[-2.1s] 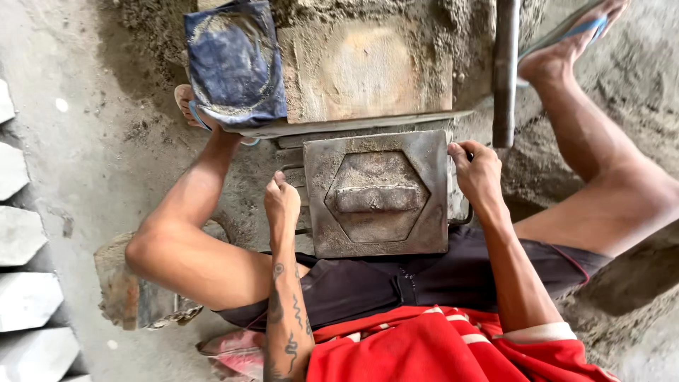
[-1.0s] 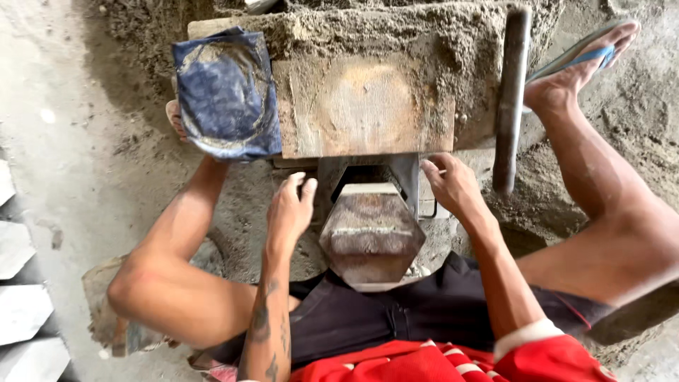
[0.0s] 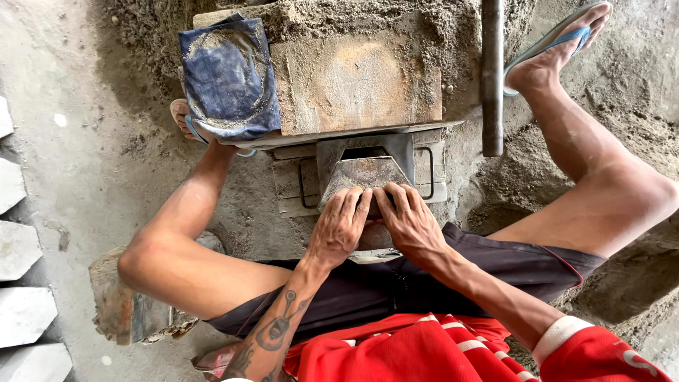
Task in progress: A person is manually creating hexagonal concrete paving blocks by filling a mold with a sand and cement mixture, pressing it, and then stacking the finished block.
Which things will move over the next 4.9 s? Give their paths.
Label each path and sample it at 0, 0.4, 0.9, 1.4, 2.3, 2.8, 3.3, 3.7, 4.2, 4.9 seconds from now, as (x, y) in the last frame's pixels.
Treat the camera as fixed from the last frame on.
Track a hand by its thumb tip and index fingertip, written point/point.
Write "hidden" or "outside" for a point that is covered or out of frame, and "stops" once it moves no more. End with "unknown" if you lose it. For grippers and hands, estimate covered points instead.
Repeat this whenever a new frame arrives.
hexagonal metal press lid with handle: (368, 202) (355, 185) (198, 60) (215, 70) (215, 70) (215, 70) (215, 70) hidden hidden hidden
fresh hexagonal concrete block: hidden (365, 208) (365, 208) (365, 208) (365, 208) (369, 197) (216, 147) hidden hidden hidden
left hand: (360, 211)/(369, 190) (344, 204)/(356, 180) (219, 69)/(185, 45) (236, 78)/(227, 61) (296, 175)/(301, 154) (299, 160)/(328, 163) (99, 120)/(169, 113) unknown
right hand: (376, 218)/(375, 190) (369, 209)/(363, 179) (223, 64)/(191, 36) (245, 80)/(242, 67) (462, 152)/(436, 135) (427, 162)/(402, 168) outside/(260, 80) unknown

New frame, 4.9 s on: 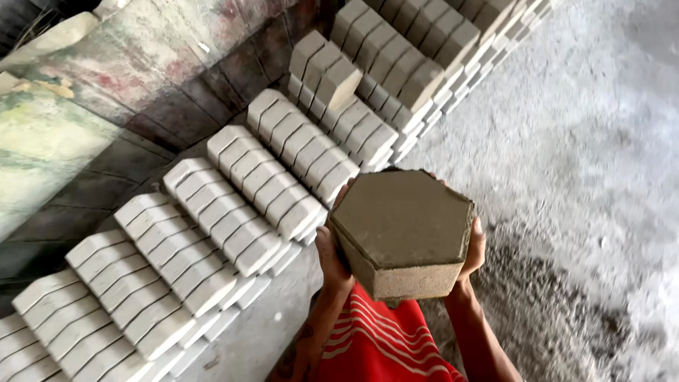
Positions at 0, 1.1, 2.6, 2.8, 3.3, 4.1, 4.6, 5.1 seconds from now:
fresh hexagonal concrete block: (403, 231) (362, 97) (356, 98) stops
hexagonal wooden base plate: hidden (376, 110) (366, 107) (366, 108) (366, 105) (366, 107) (377, 123) (369, 128)
left hand: (319, 209)/(354, 205) (337, 111)/(346, 106) (328, 99)/(338, 99) (327, 100)/(337, 99) (329, 100)/(339, 100) (327, 108)/(333, 115) (349, 128)/(353, 117) (329, 129)/(337, 127)
right hand: (479, 213)/(450, 186) (378, 78)/(371, 83) (374, 87)/(369, 89) (374, 85)/(368, 88) (369, 83)/(363, 85) (374, 79)/(366, 82) (396, 106)/(384, 111) (398, 107)/(386, 115)

